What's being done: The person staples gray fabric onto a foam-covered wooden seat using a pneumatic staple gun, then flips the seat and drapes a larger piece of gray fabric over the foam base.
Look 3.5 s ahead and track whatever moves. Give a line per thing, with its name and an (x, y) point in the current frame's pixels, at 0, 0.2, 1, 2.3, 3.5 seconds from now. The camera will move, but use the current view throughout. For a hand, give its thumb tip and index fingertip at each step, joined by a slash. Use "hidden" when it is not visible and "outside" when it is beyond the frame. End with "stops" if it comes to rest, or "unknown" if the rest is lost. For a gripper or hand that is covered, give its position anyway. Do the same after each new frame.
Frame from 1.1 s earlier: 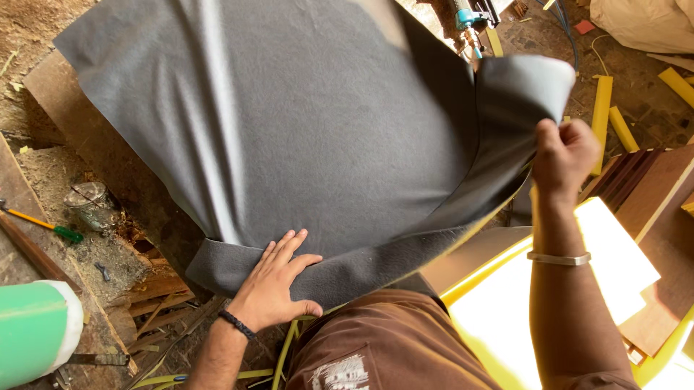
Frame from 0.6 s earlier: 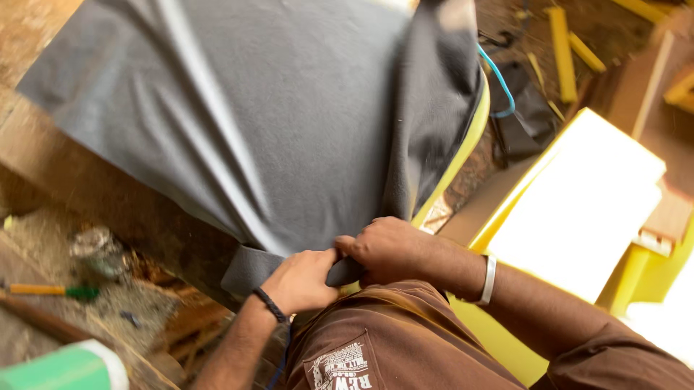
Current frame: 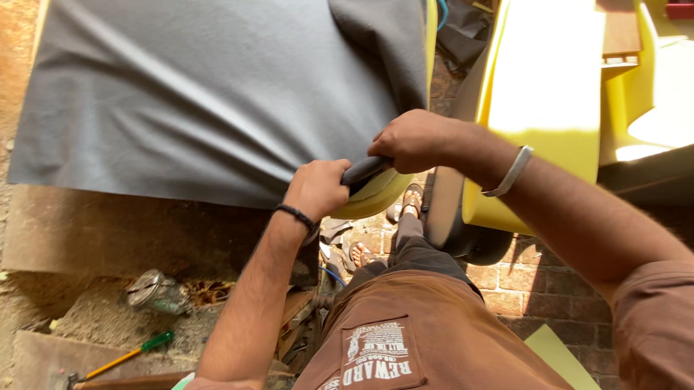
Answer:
large gray fabric cover: (233, 92) (229, 96) (237, 106) (226, 105) (246, 104)
left hand: (338, 186)/(346, 178) (340, 184)/(356, 176) (348, 200)/(361, 193) (348, 229)/(358, 224) (395, 143)/(393, 118)
right hand: (392, 166)/(386, 164) (390, 168)/(387, 166) (393, 182)/(391, 178) (413, 165)/(443, 143) (405, 147)/(403, 137)

